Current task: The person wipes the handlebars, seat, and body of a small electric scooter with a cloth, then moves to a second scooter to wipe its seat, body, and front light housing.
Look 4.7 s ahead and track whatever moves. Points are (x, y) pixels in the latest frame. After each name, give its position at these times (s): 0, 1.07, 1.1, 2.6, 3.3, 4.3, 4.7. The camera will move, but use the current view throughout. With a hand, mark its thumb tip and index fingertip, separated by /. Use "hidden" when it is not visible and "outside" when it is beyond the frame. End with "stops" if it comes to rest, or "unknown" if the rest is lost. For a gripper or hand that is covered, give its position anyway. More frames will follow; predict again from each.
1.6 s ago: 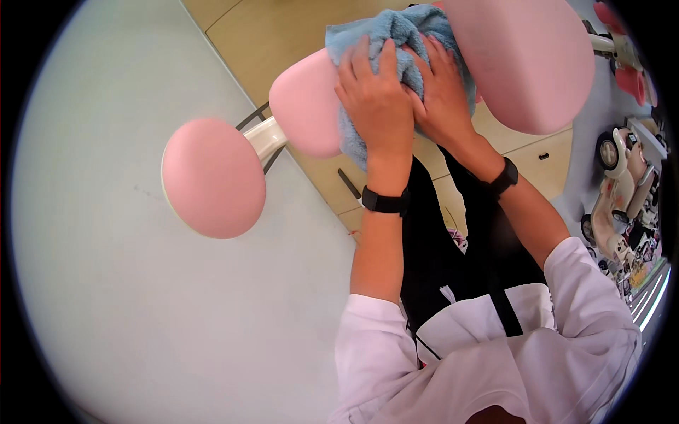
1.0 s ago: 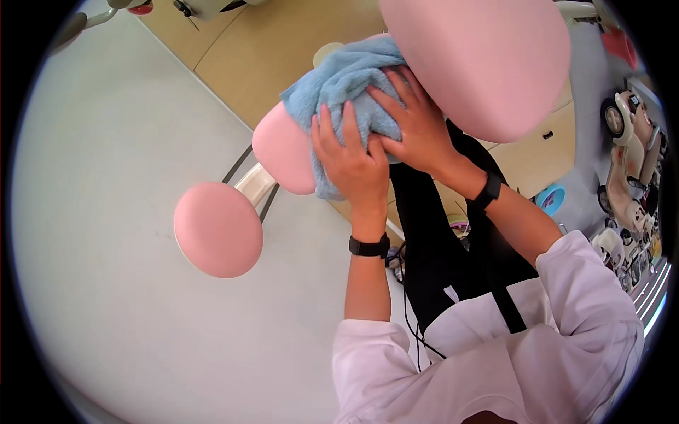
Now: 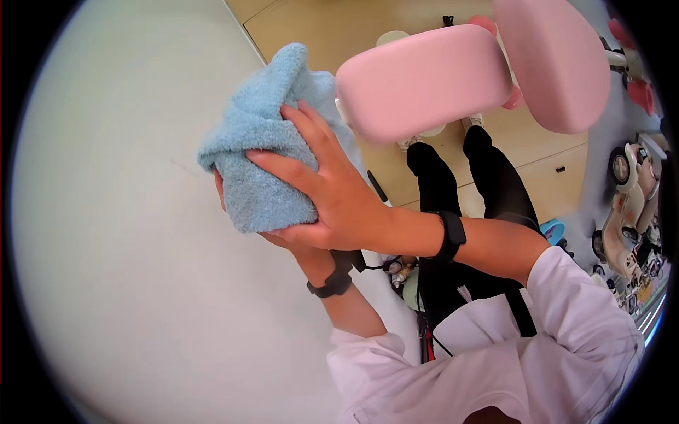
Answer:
light blue cleaning cloth: (271, 143) (375, 191) (380, 186) (424, 84) (425, 77) (422, 76) (412, 69)
right hand: (278, 230)/(254, 164) (369, 249)/(354, 216) (381, 242)/(369, 206) (407, 89)/(403, 73) (432, 66)/(441, 49) (428, 72)/(430, 55) (386, 89)/(380, 76)

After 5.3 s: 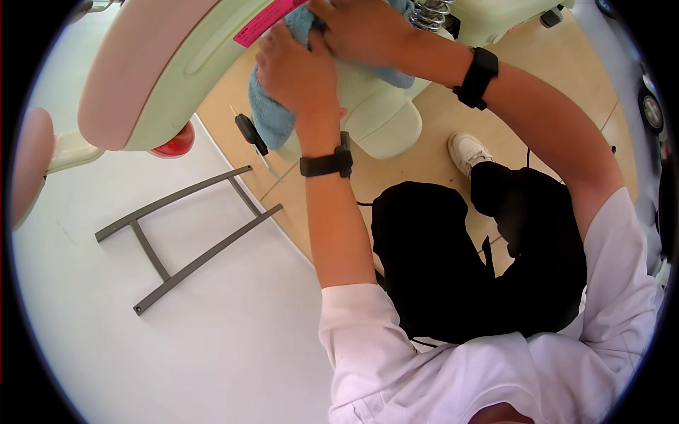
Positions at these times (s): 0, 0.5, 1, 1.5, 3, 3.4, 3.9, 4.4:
light blue cleaning cloth: (313, 48) (326, 42) (313, 29) (308, 61) (388, 112) (381, 123) (404, 107) outside
left hand: (316, 28)/(286, 23) (264, 73)/(250, 78) (316, 20)/(287, 17) (257, 97)/(243, 97) (382, 158)/(372, 147) (372, 164)/(360, 152) (402, 141)/(391, 124) (518, 10)/outside
right hand: (332, 46)/(317, 10) (275, 81)/(262, 61) (328, 28)/(329, 1) (260, 106)/(250, 84) (408, 153)/(390, 142) (392, 161)/(375, 148) (423, 143)/(413, 124) (534, 19)/outside

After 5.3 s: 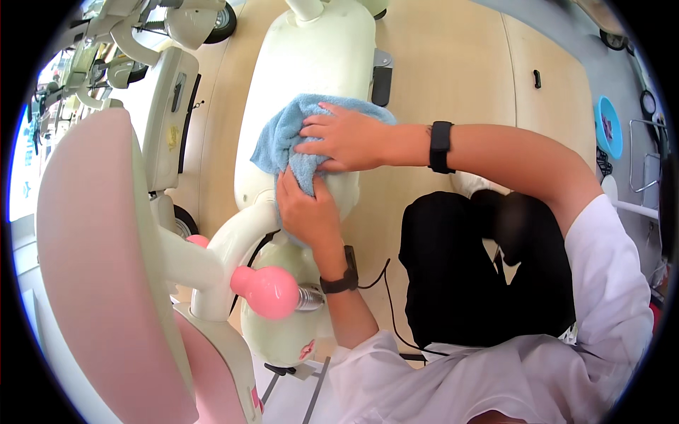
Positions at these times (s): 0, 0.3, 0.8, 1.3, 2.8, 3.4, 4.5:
light blue cleaning cloth: (300, 138) (306, 137) (309, 78) (329, 55) outside outside outside
left hand: (313, 174)/(289, 166) (316, 163)/(291, 157) (331, 93)/(305, 92) (351, 71)/(321, 65) outside (358, 6)/outside outside
right hand: (323, 165)/(299, 148) (330, 159)/(306, 141) (336, 88)/(315, 74) (358, 67)/(337, 49) outside outside outside

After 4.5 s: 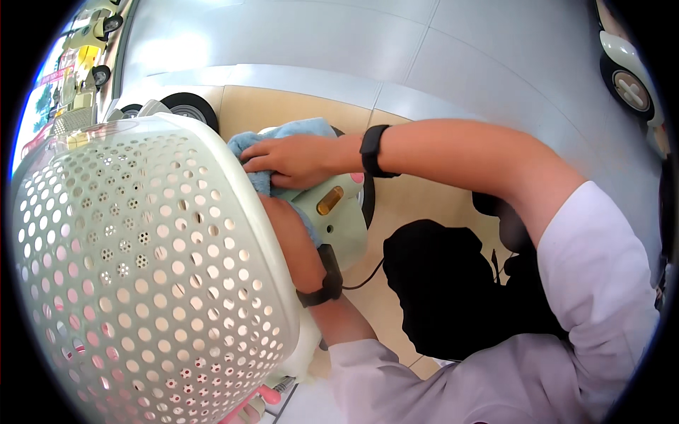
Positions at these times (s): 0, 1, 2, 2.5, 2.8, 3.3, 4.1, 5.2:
light blue cleaning cloth: (276, 161) (275, 172) (281, 154) (300, 180) (322, 203) (297, 179) (296, 182) (287, 177)
left hand: (269, 193)/(246, 178) (262, 190)/(239, 187) (297, 187)/(270, 161) (329, 236)/(307, 223) (349, 266)/(331, 258) (310, 230)/(276, 216) (312, 224)/(279, 213) (306, 206)/(271, 195)
right hand: (276, 173)/(246, 168) (259, 191)/(242, 182) (298, 178)/(273, 154) (332, 226)/(306, 215) (354, 238)/(331, 240) (309, 229)/(280, 218) (297, 223)/(260, 209) (283, 212)/(252, 207)

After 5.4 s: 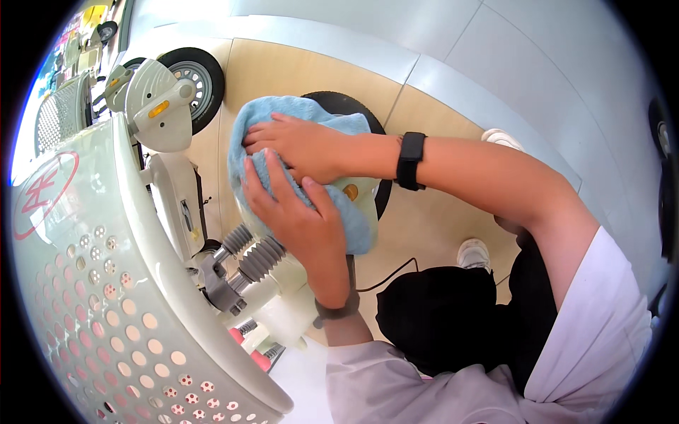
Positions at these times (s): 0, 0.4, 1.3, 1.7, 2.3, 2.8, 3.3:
light blue cleaning cloth: (297, 164) (330, 177) (313, 248) (327, 248) (321, 247) (329, 243) (348, 225)
left hand: (301, 179)/(265, 153) (358, 231)/(357, 220) unknown
right hand: (283, 176)/(251, 162) (356, 217)/(332, 203) (281, 279)/(259, 263) (297, 278)/(281, 269) (293, 287)/(279, 273) (333, 275)/(312, 280) (358, 261)/(336, 273)

